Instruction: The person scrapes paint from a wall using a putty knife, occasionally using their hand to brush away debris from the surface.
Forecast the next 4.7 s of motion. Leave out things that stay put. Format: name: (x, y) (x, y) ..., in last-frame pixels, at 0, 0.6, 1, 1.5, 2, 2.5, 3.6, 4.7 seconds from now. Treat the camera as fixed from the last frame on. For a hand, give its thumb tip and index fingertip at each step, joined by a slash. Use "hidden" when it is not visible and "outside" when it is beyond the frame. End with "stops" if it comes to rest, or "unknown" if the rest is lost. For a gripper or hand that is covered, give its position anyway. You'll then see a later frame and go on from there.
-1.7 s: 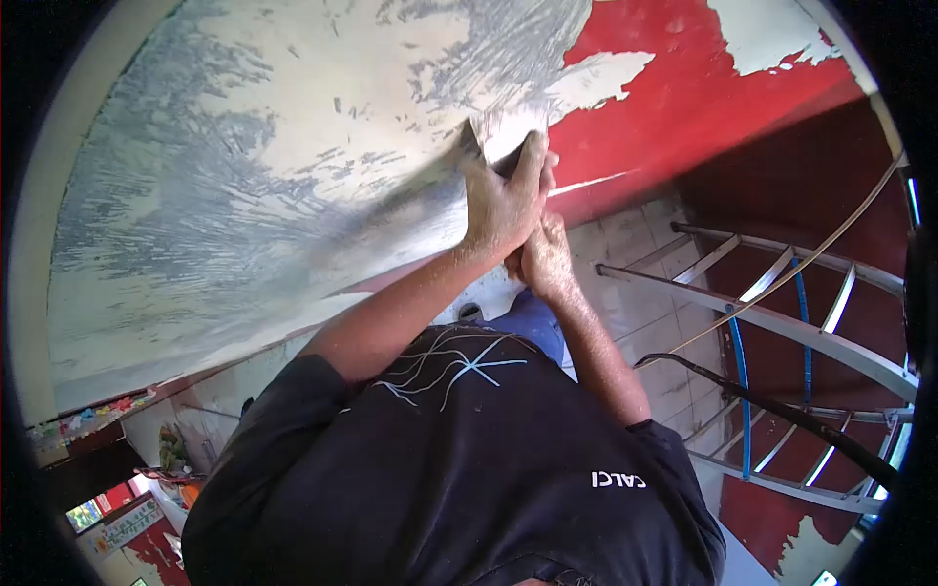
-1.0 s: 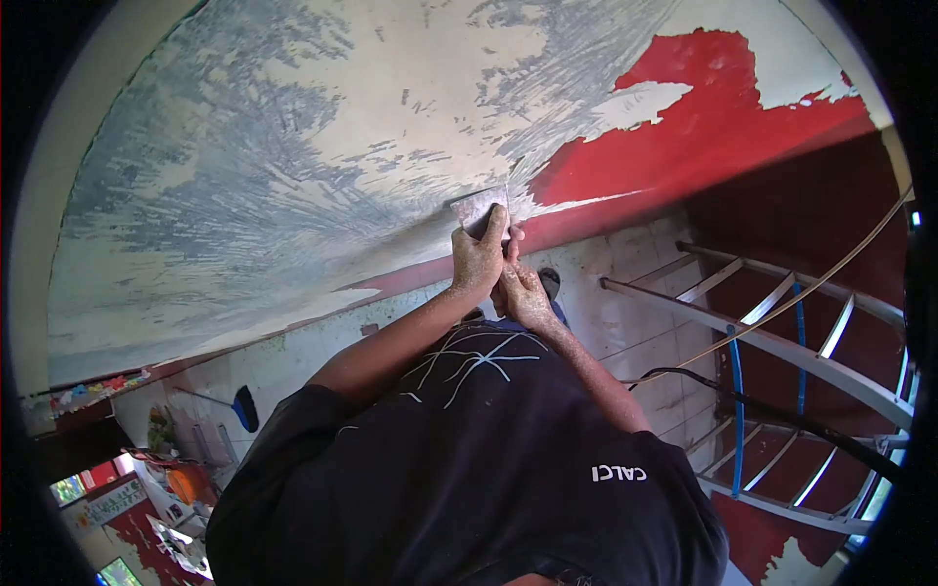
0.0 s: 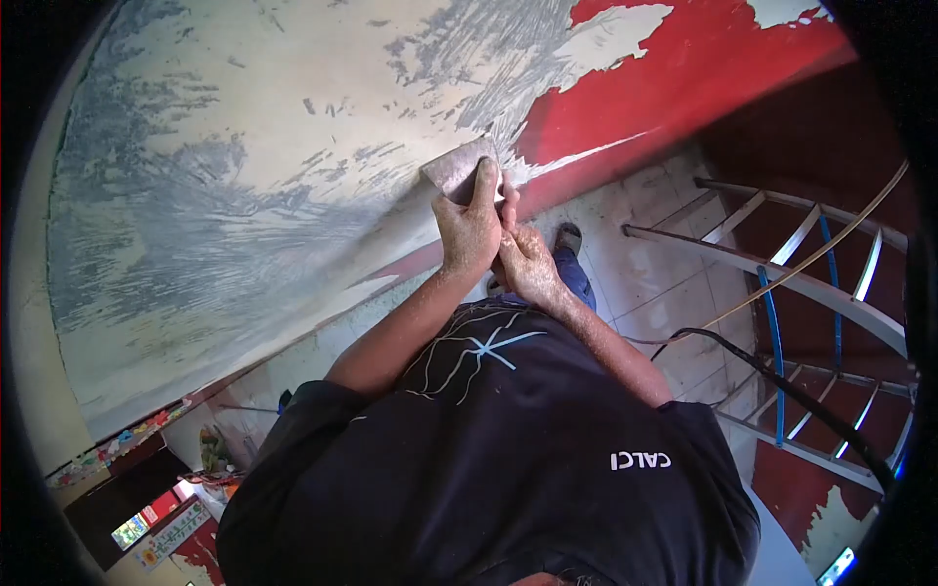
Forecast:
metal putty knife: (473, 186) (476, 184) (476, 176) (466, 177) (478, 160) (482, 164) (513, 147) (601, 276)
left hand: (492, 163)/(505, 188) (499, 164)/(508, 189) (501, 151)/(513, 176) (487, 149)/(501, 174) (497, 149)/(508, 180) (506, 148)/(516, 179) (548, 118)/(556, 139) (384, 357)/(379, 363)
right hand: (496, 229)/(491, 257) (499, 228)/(491, 258) (499, 218)/(488, 236) (489, 218)/(482, 229) (494, 216)/(490, 248) (504, 212)/(495, 248) (545, 188)/(526, 243) (589, 309)/(598, 297)

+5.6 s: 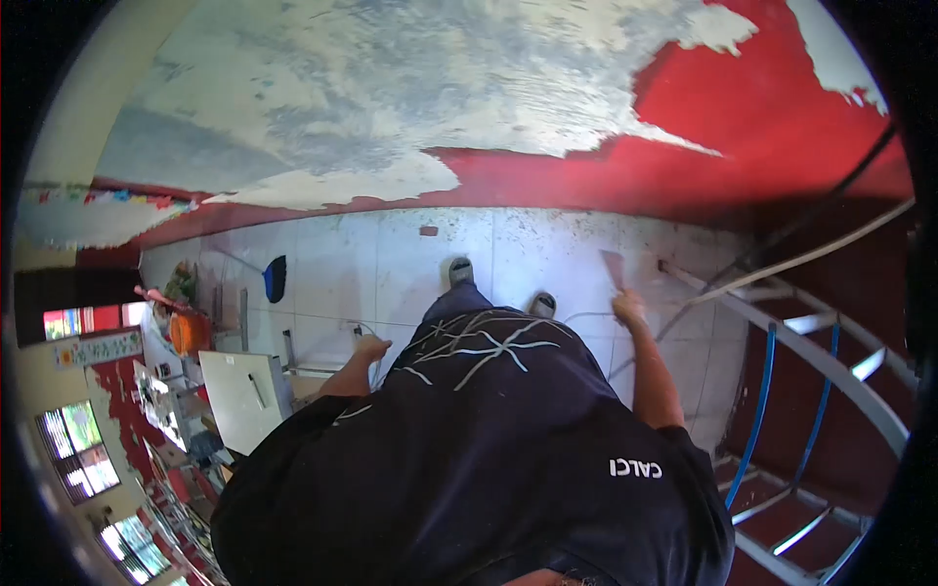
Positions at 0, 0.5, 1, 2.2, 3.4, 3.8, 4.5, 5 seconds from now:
metal putty knife: (617, 278) (495, 235) (312, 1) (425, 243) (529, 247) (579, 138) (612, 125) (612, 119)
left hand: (393, 338)/(381, 344) (262, 118)/(250, 111) (207, 67)/(177, 61) (303, 138)/(301, 138) (487, 222)/(489, 224) (596, 122)/(598, 140) (625, 112)/(624, 120) (622, 104)/(624, 109)
right hand: (613, 302)/(615, 303) (493, 249)/(499, 251) (305, 49)/(316, 41) (402, 227)/(415, 224) (524, 270)/(517, 268) (567, 170)/(553, 172) (612, 153)/(591, 163) (614, 146)/(597, 163)

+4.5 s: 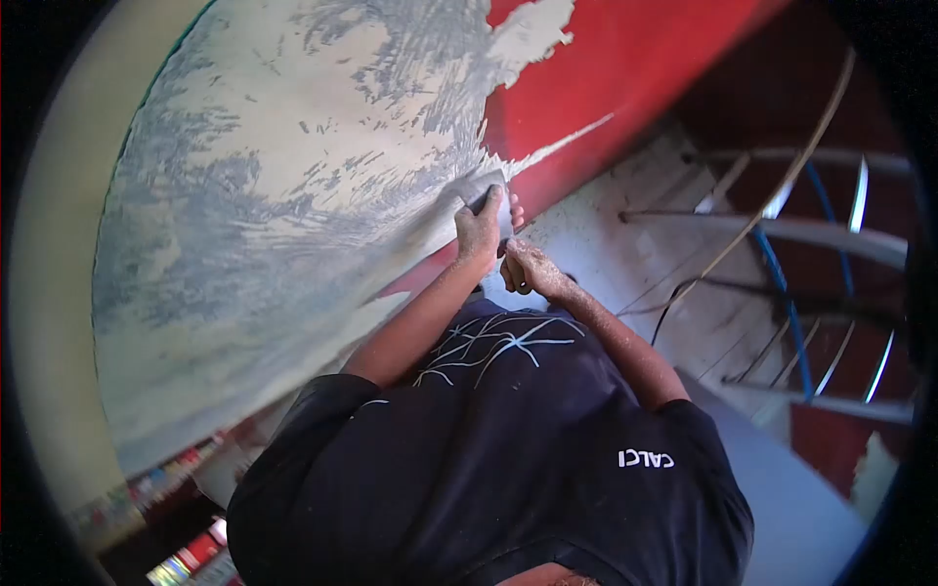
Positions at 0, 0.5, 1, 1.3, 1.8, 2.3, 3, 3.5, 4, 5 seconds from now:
metal putty knife: (495, 209) (490, 208) (468, 208) (471, 205) (469, 198) (468, 199) (465, 199) (468, 193) (469, 190) (469, 182)
left hand: (497, 189)/(503, 192) (489, 187)/(494, 184) (480, 196)/(489, 207) (488, 196)/(496, 210) (487, 188)/(494, 203) (487, 188)/(495, 204) (485, 187)/(492, 204) (489, 178)/(496, 197) (491, 176)/(498, 188) (493, 171)/(499, 186)
right hand: (513, 241)/(502, 259) (510, 235)/(506, 262) (483, 238)/(479, 251) (485, 239)/(479, 246) (482, 235)/(473, 229) (482, 233)/(473, 230) (479, 233)/(473, 234) (479, 229)/(474, 233) stops

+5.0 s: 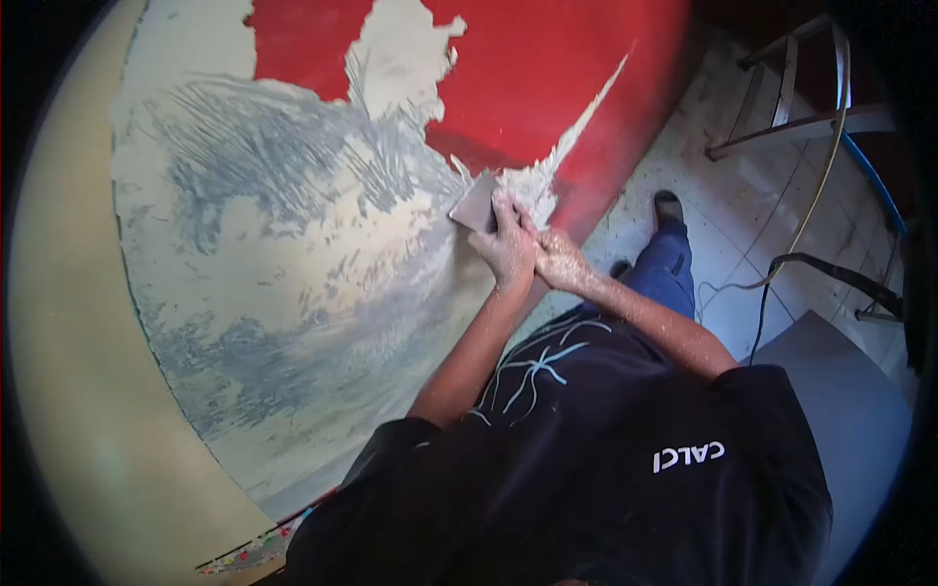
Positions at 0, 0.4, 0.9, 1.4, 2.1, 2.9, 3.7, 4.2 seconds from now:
metal putty knife: (490, 211) (494, 217) (486, 204) (477, 196) (487, 203) (491, 221) stops
left hand: (500, 195)/(518, 206) (499, 192)/(519, 208) (497, 187)/(514, 200) (492, 177)/(507, 188) (493, 177)/(510, 186) (497, 196)/(516, 211) stops

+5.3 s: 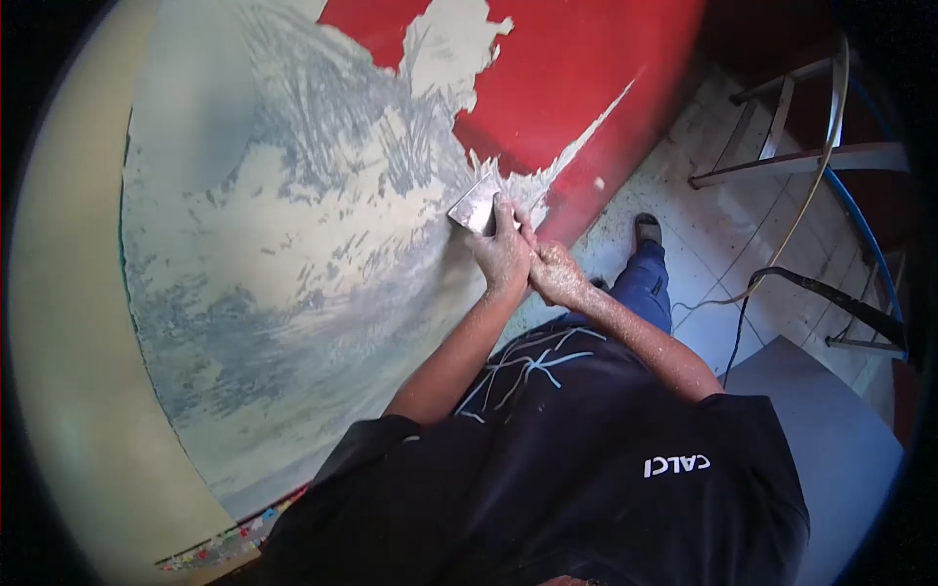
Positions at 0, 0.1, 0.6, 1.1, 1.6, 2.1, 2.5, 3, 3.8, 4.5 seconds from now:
metal putty knife: (488, 214) (485, 199) (485, 208) (471, 210) (467, 202) (457, 188) (464, 208) (464, 210) (475, 203) (465, 173)
left hand: (503, 188)/(516, 206) (501, 184)/(515, 203) (502, 192)/(518, 207) (485, 192)/(506, 212) (484, 185)/(503, 200) (481, 171)/(497, 195) (478, 180)/(502, 207) (482, 181)/(501, 201) (483, 166)/(502, 179) (482, 150)/(495, 156)
right hand: (519, 243)/(522, 265) (516, 240)/(522, 264) (522, 246)/(527, 269) (507, 252)/(511, 268) (503, 248)/(505, 270) (500, 234)/(501, 266) (503, 239)/(516, 284) (505, 239)/(521, 285) (520, 220)/(543, 271) (515, 207)/(539, 257)

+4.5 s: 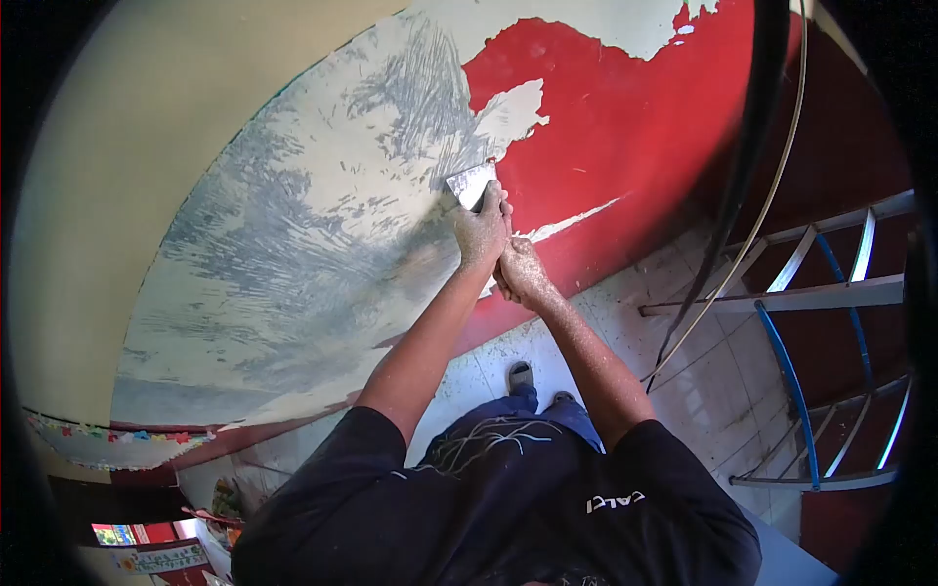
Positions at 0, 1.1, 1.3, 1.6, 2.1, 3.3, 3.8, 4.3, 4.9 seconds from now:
metal putty knife: (479, 198) (470, 216) (471, 206) (470, 213) (511, 166) (590, 418) (556, 393) (483, 443) (479, 243)
left hand: (496, 188)/(502, 197) (483, 197)/(493, 213) (487, 188)/(495, 200) (492, 195)/(497, 204) (531, 164)/(534, 183) (495, 407)/(486, 405) (482, 429)/(476, 427) (407, 435)/(407, 432) (449, 382)/(446, 372)
right hand: (499, 234)/(500, 275) (487, 238)/(488, 281) (489, 234)/(487, 277) (491, 239)/(488, 278) (508, 216)/(498, 246) (597, 431)/(601, 415) (559, 413)/(570, 394) (486, 452)/(496, 441) (482, 250)/(473, 260)

